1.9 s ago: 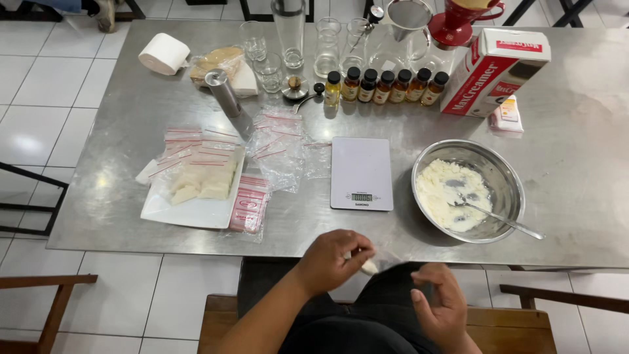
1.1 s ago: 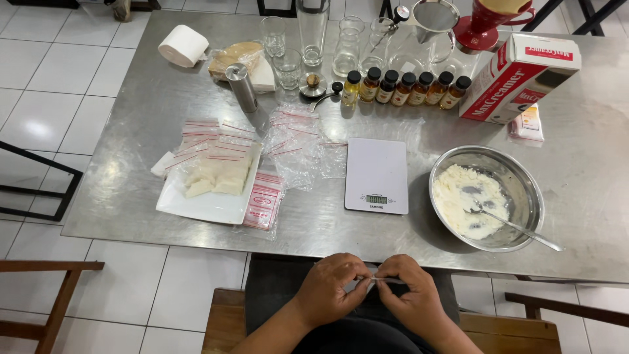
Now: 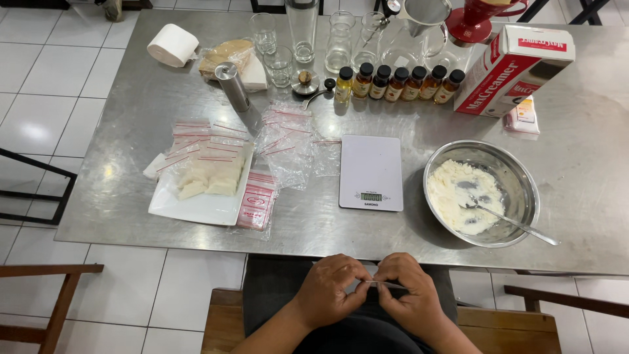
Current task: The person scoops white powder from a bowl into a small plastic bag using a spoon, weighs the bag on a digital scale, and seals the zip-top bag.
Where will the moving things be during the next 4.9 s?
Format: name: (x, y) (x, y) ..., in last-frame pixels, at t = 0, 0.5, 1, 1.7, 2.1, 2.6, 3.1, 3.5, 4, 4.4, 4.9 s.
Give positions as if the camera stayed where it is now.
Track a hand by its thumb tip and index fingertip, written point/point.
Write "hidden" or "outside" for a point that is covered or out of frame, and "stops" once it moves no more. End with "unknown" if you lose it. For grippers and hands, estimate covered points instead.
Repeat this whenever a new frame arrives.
small zip-top bag of white powder: (371, 281) (374, 284) (378, 284) (376, 281) (375, 277) (377, 239) (376, 240) (373, 246) (336, 238) (223, 187) (212, 178)
left hand: (370, 282)/(367, 280) (371, 287)/(369, 286) (374, 287)/(373, 285) (368, 280)/(367, 279) (373, 279)/(369, 275) (373, 237)/(369, 232) (365, 236)/(365, 236) (370, 243)/(369, 244) (315, 228)/(320, 233) (200, 184)/(203, 184) (210, 193)/(204, 209)
right hand: (379, 279)/(377, 282) (377, 284)/(379, 287) (381, 285)/(384, 288) (389, 280)/(390, 282) (388, 276)/(391, 278) (388, 237)/(389, 239) (384, 239)/(388, 235) (372, 243)/(374, 242) (398, 245)/(395, 245) (418, 256)/(413, 257) (431, 259)/(414, 266)

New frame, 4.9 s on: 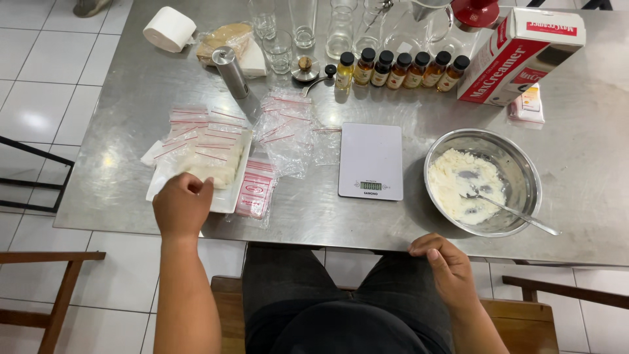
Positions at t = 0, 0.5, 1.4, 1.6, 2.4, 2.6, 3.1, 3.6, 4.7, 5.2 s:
small clear zip-top bag with red stripe: hidden hidden hidden hidden (284, 153) (284, 156) (347, 196) (391, 274) (381, 294) (392, 273)
left hand: (209, 181)/(203, 196) (224, 195)/(219, 183) (206, 186)/(194, 177) (199, 184)/(192, 178) (273, 147)/(281, 141) (280, 149)/(278, 156) (335, 181)/(335, 185) (401, 263)/(402, 257) (391, 298)/(406, 279) (408, 298)/(412, 257)
right hand: (431, 248)/(414, 255) (422, 252)/(409, 259) (419, 256)/(409, 266) (419, 256)/(408, 265) (422, 262)/(411, 259) (418, 261)/(407, 259) (420, 260)/(409, 256) (416, 264)/(409, 263) (396, 290)/(400, 283) (401, 280)/(408, 282)

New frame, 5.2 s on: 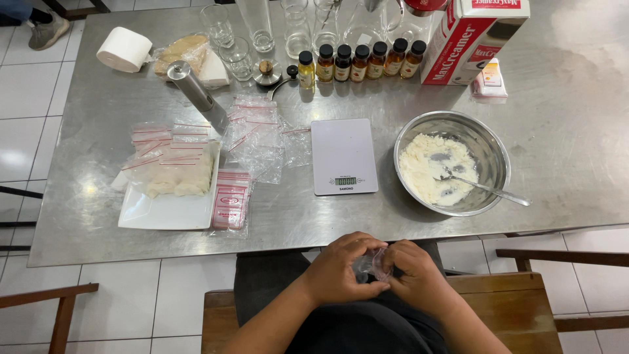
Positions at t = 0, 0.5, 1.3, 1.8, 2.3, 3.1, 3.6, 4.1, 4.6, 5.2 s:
small clear zip-top bag with red stripe: (371, 265) (383, 234) (401, 198) (400, 199) (400, 198) (403, 197) (404, 196) (398, 194) (396, 193) (374, 175)
metal spoon: (483, 187) (483, 187) (475, 175) (476, 173) (470, 192) (477, 194) (448, 201) (476, 192) (461, 200) (464, 174)
left hand: (386, 288)/(387, 247) (399, 245)/(399, 219) (415, 204)/(411, 182) (417, 203)/(412, 178) (410, 201)/(413, 176) (411, 204)/(412, 176) (414, 206)/(412, 173) (410, 201)/(406, 173) (408, 199)/(402, 174) (382, 171)/(371, 161)
right hand: (382, 270)/(389, 272) (442, 239)/(447, 227) (495, 185)/(516, 165) (503, 176)/(485, 170) (525, 190)/(499, 191) (552, 189)/(522, 189) (481, 211)/(464, 206) (547, 208)/(523, 203) (508, 213)/(500, 202) (413, 274)/(407, 266)

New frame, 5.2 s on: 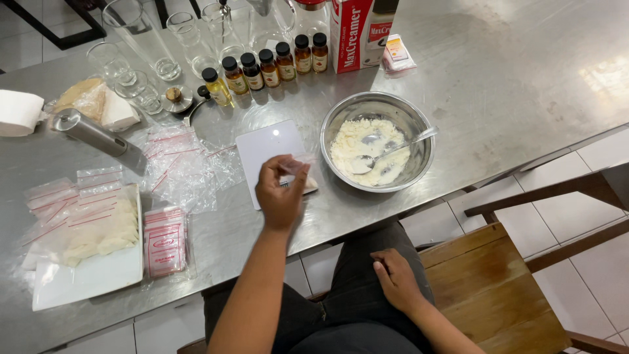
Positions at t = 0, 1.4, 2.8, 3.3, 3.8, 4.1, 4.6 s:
small clear zip-top bag with red stripe: (302, 174) (262, 146) (276, 134) (286, 147) (306, 172) (325, 185) (329, 190)
left hand: (305, 168)/(293, 161) (223, 159)/(225, 177) (288, 128)/(247, 110) (294, 140)/(262, 114) (321, 179)/(288, 145) (337, 192)/(315, 156) (339, 196)/(321, 158)
right hand: (377, 262)/(371, 255) (374, 243)/(368, 237) (404, 234)/(403, 230) (406, 231)/(407, 225) (465, 152)/(469, 147) (426, 124)/(435, 124) (430, 144)/(412, 148)

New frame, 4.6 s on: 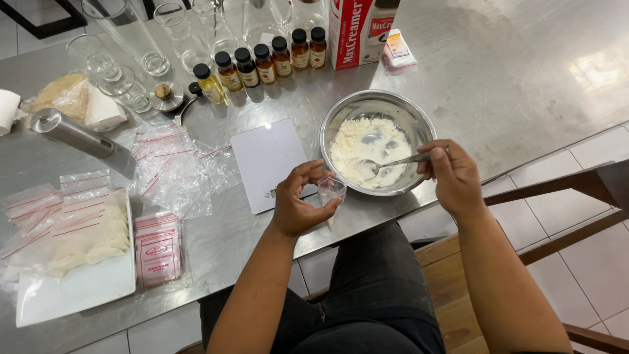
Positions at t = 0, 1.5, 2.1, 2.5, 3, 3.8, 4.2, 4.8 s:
small clear zip-top bag with red stripe: (331, 195) (297, 164) (282, 156) (283, 158) (278, 149) (273, 149) (281, 143) (348, 159)
metal spoon: (398, 162) (402, 173) (408, 164) (409, 165) (410, 165) (409, 165) (408, 164) (431, 147)
left hand: (341, 200)/(322, 161) (307, 166)/(273, 125) (291, 154)/(254, 128) (293, 155)/(254, 131) (285, 146)/(239, 113) (280, 142)/(237, 118) (293, 145)/(249, 111) (362, 169)/(347, 122)
right hand: (435, 147)/(416, 150) (446, 166)/(422, 167) (463, 158)/(441, 156) (466, 162)/(445, 159) (466, 161)/(444, 158) (466, 163)/(444, 160) (464, 161)/(442, 158) (503, 138)/(478, 142)

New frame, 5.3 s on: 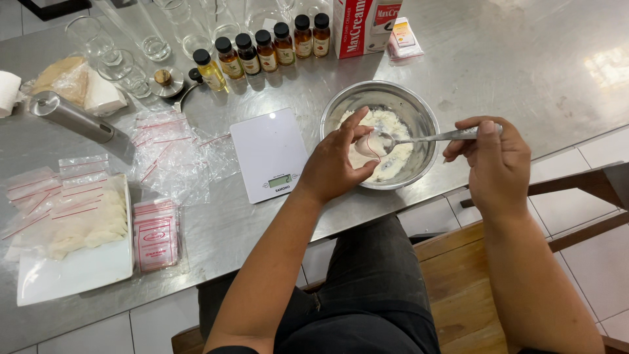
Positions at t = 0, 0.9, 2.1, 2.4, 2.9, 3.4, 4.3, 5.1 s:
small clear zip-top bag with red stripe: (366, 149) (297, 131) (271, 149) (271, 149) (271, 149) (271, 149) (259, 151) (286, 247)
metal spoon: (430, 139) (435, 150) (407, 173) stops
left hand: (375, 165)/(365, 111) (317, 140)/(280, 96) (238, 150)/(213, 125) (215, 210)/(210, 236) (225, 226)/(231, 222) (226, 226)/(224, 216) (259, 161)/(244, 149) (299, 275)/(284, 245)
right hand: (488, 120)/(461, 128) (494, 149)/(470, 148) (462, 201)/(459, 181) (420, 237)/(408, 233) (371, 251)/(379, 267) (378, 246)/(372, 243) (375, 247)/(373, 258) (305, 260)/(306, 251)

